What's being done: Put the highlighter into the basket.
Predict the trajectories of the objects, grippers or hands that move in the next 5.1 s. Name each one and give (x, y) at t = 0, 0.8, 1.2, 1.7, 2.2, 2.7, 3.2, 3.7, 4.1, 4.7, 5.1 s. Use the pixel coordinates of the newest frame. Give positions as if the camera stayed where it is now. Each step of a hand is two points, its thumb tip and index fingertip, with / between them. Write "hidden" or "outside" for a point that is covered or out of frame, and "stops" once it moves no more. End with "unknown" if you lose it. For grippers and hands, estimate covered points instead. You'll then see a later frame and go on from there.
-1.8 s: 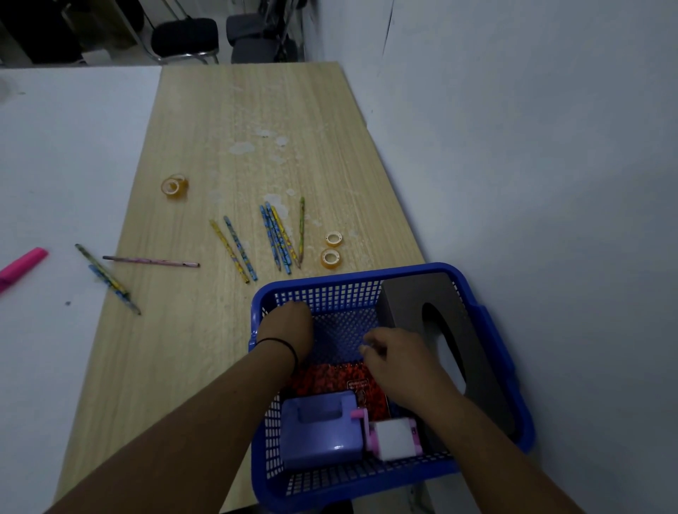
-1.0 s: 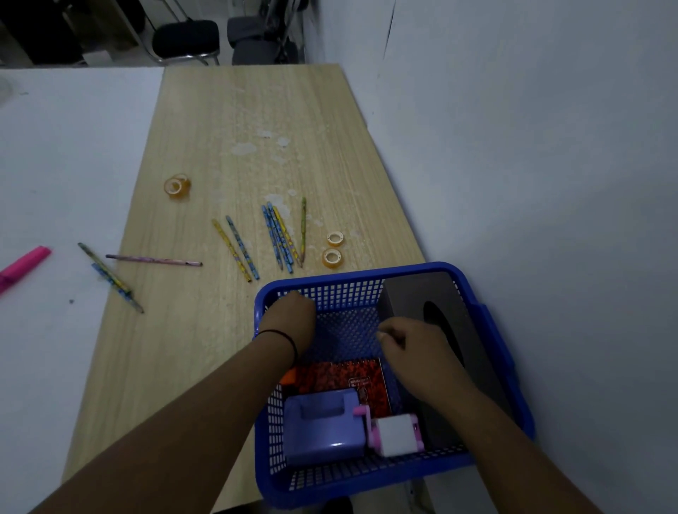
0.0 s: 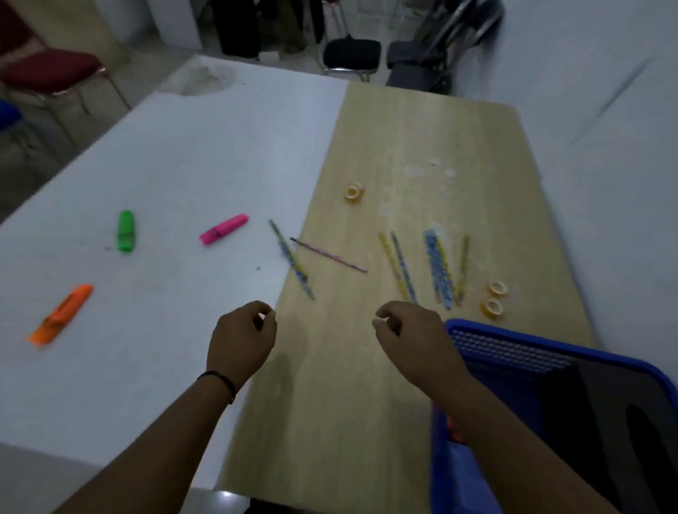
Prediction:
orange highlighter: (61, 315) (61, 315) (71, 313) (236, 255) (496, 339) (486, 383) (461, 386) (457, 391) (462, 380) stops
left hand: (270, 313)/(272, 318) (98, 344)/(102, 355) (96, 344)/(99, 361) (213, 282)/(194, 306) (440, 336)/(434, 321) (451, 351)/(445, 321) (469, 360)/(451, 327) (461, 359)/(450, 328) (421, 326)/(416, 303) (223, 240)/(221, 226) (221, 233)/(232, 216)
right hand: (375, 315)/(373, 316) (62, 308)/(38, 298) (102, 323)/(87, 317) (238, 265)/(235, 261) (497, 338)/(516, 327) (496, 383)/(494, 380) (466, 378)/(465, 388) (459, 387)/(463, 403) (481, 324)/(482, 322) (277, 301)/(282, 292) (270, 311)/(280, 305)

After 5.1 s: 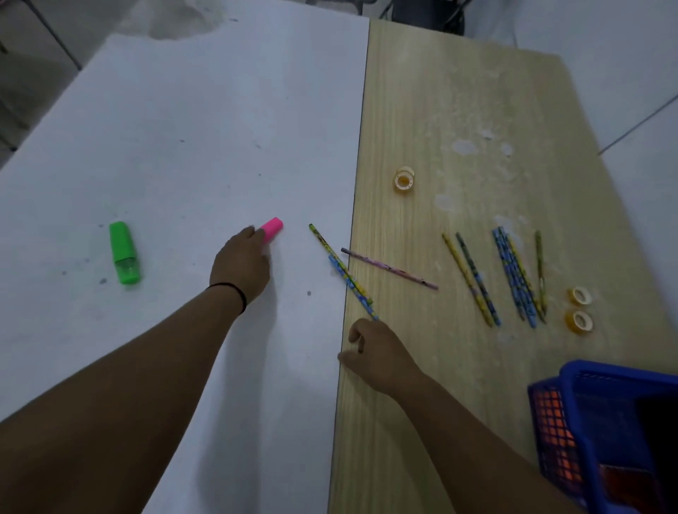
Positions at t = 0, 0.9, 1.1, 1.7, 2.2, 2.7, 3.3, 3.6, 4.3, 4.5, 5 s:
pink highlighter: (266, 232) (482, 318) (638, 395) (618, 425) (600, 427) (584, 407) (589, 435) stops
left hand: (260, 251)/(268, 225) (517, 329)/(481, 297) (677, 410)/(639, 379) (643, 448)/(607, 417) (618, 448)/(593, 409) (606, 437)/(574, 401) (630, 368)/(608, 369) (395, 339)/(395, 342) (115, 338)/(91, 317) stops
right hand: (340, 352)/(351, 344) (524, 390)/(515, 373) (653, 453)/(647, 454) outside outside outside outside (509, 383)/(506, 391) (145, 290)/(160, 279) (117, 268)/(136, 259) (119, 272)/(131, 265)

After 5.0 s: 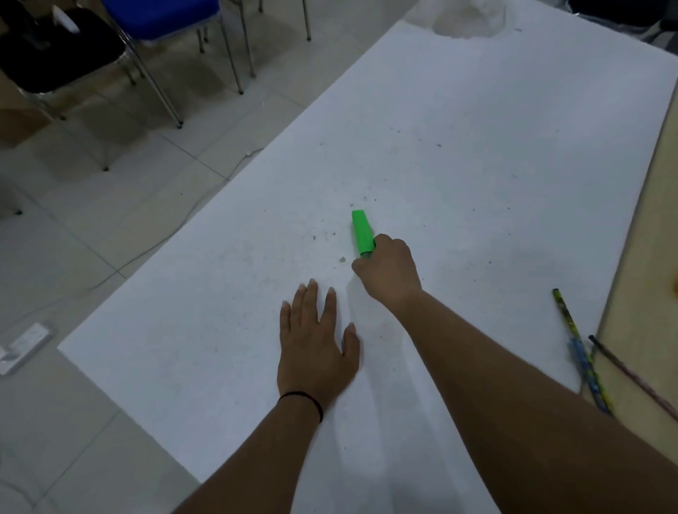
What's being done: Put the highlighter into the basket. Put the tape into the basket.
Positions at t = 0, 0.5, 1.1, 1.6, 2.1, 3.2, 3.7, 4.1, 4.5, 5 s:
green highlighter: (363, 235) (487, 329) outside outside outside outside stops
left hand: (349, 323)/(328, 287) (358, 330)/(337, 293) outside outside outside outside outside outside outside outside
right hand: (362, 260)/(370, 256) (482, 366)/(481, 344) outside outside outside outside outside outside outside outside

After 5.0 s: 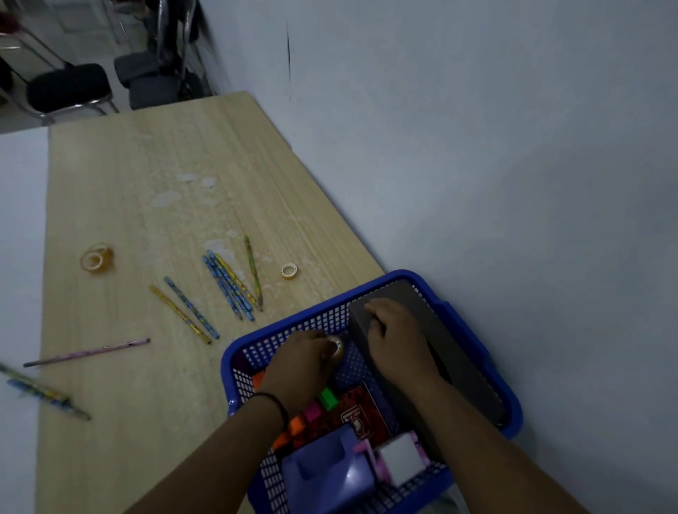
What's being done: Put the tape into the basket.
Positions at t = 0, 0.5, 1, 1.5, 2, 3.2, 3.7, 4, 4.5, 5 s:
small clear tape roll: (289, 271) (289, 271) (289, 271) (289, 271) (290, 271) (338, 340) (336, 340) (337, 339) stops
left hand: (336, 352)/(338, 343) (328, 354)/(327, 346) (322, 351)/(315, 348) (298, 325)/(288, 317) (285, 325)/(282, 321) (285, 324)/(281, 315) (286, 324)/(280, 320) (286, 325)/(282, 317) (168, 284)/(171, 290) (116, 266)/(78, 256)
right hand: (372, 316)/(364, 296) (371, 321)/(363, 303) (368, 321)/(361, 304) (335, 295)/(334, 287) (295, 280)/(289, 264) (363, 378)/(359, 371) (359, 384)/(360, 371) (357, 373)/(352, 362) (228, 307)/(248, 315) (219, 299)/(231, 310)

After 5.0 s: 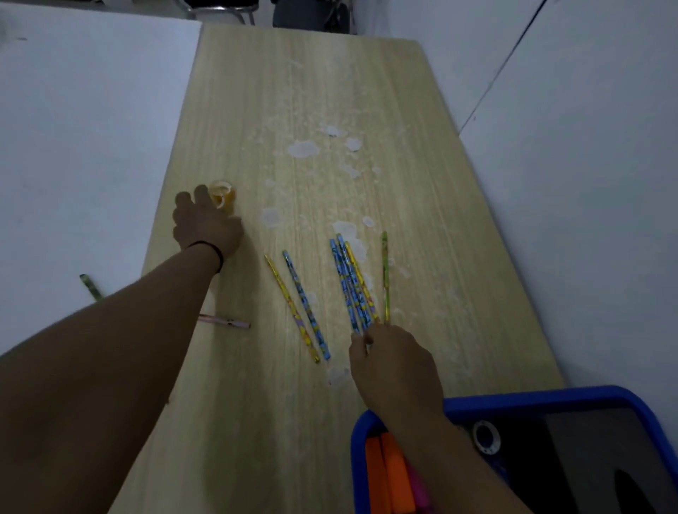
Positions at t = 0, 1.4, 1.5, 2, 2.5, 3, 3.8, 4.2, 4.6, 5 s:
small clear tape roll: (216, 199) (508, 499) (508, 500) (483, 491) (473, 483) stops
small yellow tape roll: (225, 191) (225, 191) (225, 191) (225, 191) (225, 191) (225, 191) (225, 191) (221, 191) (249, 225) (296, 283)
left hand: (237, 217)/(202, 190) outside/(521, 466) outside/(511, 471) (501, 509)/(486, 463) (501, 500)/(494, 449) (265, 403)/(262, 383) (193, 348)/(177, 321) (201, 350)/(185, 320) (199, 350)/(181, 320) (192, 357)/(171, 323)
right hand: (358, 323)/(360, 336) (587, 512)/(569, 465) (583, 512)/(569, 460) outside/(570, 459) outside/(586, 459) (512, 465)/(492, 438) (217, 250)/(236, 237) (195, 227)/(208, 205) (222, 218)/(220, 221) (289, 290)/(294, 280)

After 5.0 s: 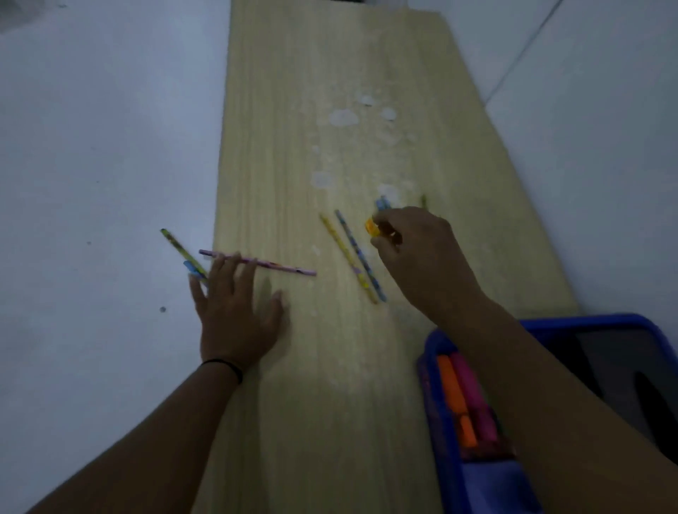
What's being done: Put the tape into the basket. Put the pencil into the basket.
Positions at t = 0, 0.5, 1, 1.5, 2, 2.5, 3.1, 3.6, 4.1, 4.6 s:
small yellow tape roll: (375, 226) (579, 414) hidden hidden hidden hidden (543, 408) (547, 415) stops
blue patterned pencil: (195, 272) (195, 272) (195, 272) (195, 272) (195, 272) (195, 272) (195, 272) (195, 272) (195, 272) (225, 290)
left hand: (276, 295)/(250, 269) (500, 341)/(478, 312) (510, 379)/(501, 338) (506, 378)/(499, 343) (505, 379)/(496, 347) (505, 379)/(496, 346) (502, 378)/(494, 347) (462, 344)/(459, 324) (239, 316)/(235, 328) (232, 295)/(225, 306)
right hand: (378, 228)/(377, 222) (590, 444)/(593, 459) (556, 413)/(539, 407) (546, 430)/(547, 422) (549, 416)/(531, 402) (548, 417)/(535, 412) (544, 434)/(533, 421) (658, 443)/(618, 416) (368, 366)/(361, 357) (315, 343)/(314, 331)

